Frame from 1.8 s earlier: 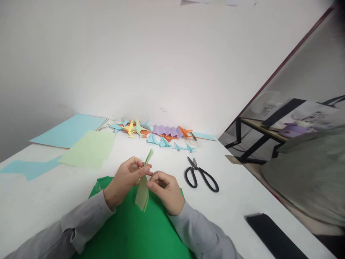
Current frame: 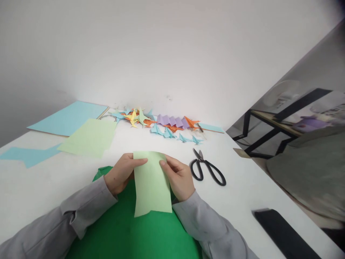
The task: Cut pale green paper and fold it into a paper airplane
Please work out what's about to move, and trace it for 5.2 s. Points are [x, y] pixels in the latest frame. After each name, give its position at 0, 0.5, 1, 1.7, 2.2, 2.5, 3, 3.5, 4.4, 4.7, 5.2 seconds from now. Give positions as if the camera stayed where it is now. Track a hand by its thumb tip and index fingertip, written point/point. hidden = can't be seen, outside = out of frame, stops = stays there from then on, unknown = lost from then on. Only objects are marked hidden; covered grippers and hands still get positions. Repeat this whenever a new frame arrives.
small creased pale green paper: [152, 183] [148, 190] [150, 194] [155, 198] [155, 195] stops
left hand: [152, 161]/[154, 161] [150, 156]/[149, 159] [149, 157]/[147, 161] [153, 182]/[153, 174] [147, 172]/[148, 169] [144, 170]/[148, 169] stops
right hand: [160, 161]/[156, 155] [160, 169]/[148, 160] [157, 167]/[152, 162] [163, 174]/[155, 166] [167, 171]/[157, 164] [165, 171]/[157, 165] [166, 170]/[160, 166] [166, 169]/[160, 165] [160, 177]/[153, 176] stops

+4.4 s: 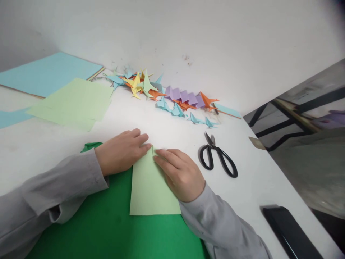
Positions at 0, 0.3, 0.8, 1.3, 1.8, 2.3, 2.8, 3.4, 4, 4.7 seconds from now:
left hand: [143, 151]/[145, 151] [142, 151]/[144, 151] [142, 151]/[144, 151] [142, 150]/[144, 152] [143, 151]/[144, 151] [143, 150]/[151, 148] [146, 155]/[151, 148] [146, 156]/[151, 149] [146, 156]/[151, 149] [145, 168]/[152, 161]

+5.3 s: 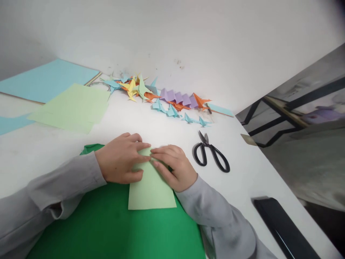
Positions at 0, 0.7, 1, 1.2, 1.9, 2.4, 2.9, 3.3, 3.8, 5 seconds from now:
small creased pale green paper: [151, 178] [151, 178] [150, 176] [148, 175] [149, 177] [148, 178] [148, 179] [148, 178] [148, 178] [152, 168]
left hand: [142, 170]/[147, 163] [144, 171]/[147, 163] [144, 168]/[146, 161] [142, 164]/[147, 160] [146, 166]/[155, 154] [150, 164]/[151, 144] [150, 166]/[156, 151] [149, 165]/[153, 147] [149, 165]/[152, 143] [142, 153]/[154, 135]
right hand: [155, 162]/[150, 157] [155, 166]/[158, 167] [163, 161]/[166, 167] [158, 158]/[156, 146] [158, 157]/[157, 155] [159, 156]/[159, 162] [155, 154]/[156, 152] [158, 157]/[161, 164] [160, 160]/[164, 170] [154, 151]/[150, 144]

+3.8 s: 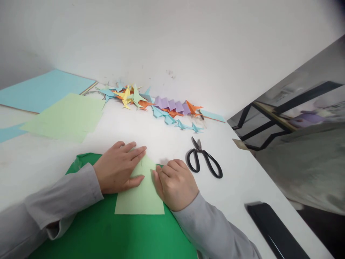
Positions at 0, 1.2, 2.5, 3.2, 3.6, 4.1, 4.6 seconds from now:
small creased pale green paper: [141, 187] [145, 177] stops
left hand: [143, 173]/[146, 151] [135, 161]/[147, 143] [137, 165]/[151, 157] [139, 170]/[149, 161] [136, 167]/[148, 160] [136, 168]/[146, 161] [135, 169]/[149, 163]
right hand: [153, 168]/[157, 178] [148, 159]/[145, 152] [151, 159]/[145, 149] stops

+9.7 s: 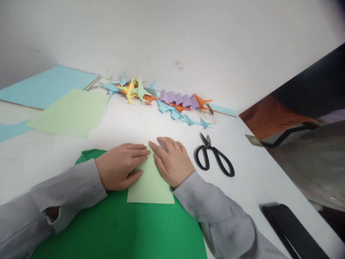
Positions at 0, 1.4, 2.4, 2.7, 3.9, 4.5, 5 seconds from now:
right hand: [156, 155]/[149, 143] [155, 155]/[149, 143] [153, 155]/[148, 143] [152, 154]/[147, 143] [150, 154]/[147, 143] [149, 156]/[153, 141] [148, 161]/[153, 145]

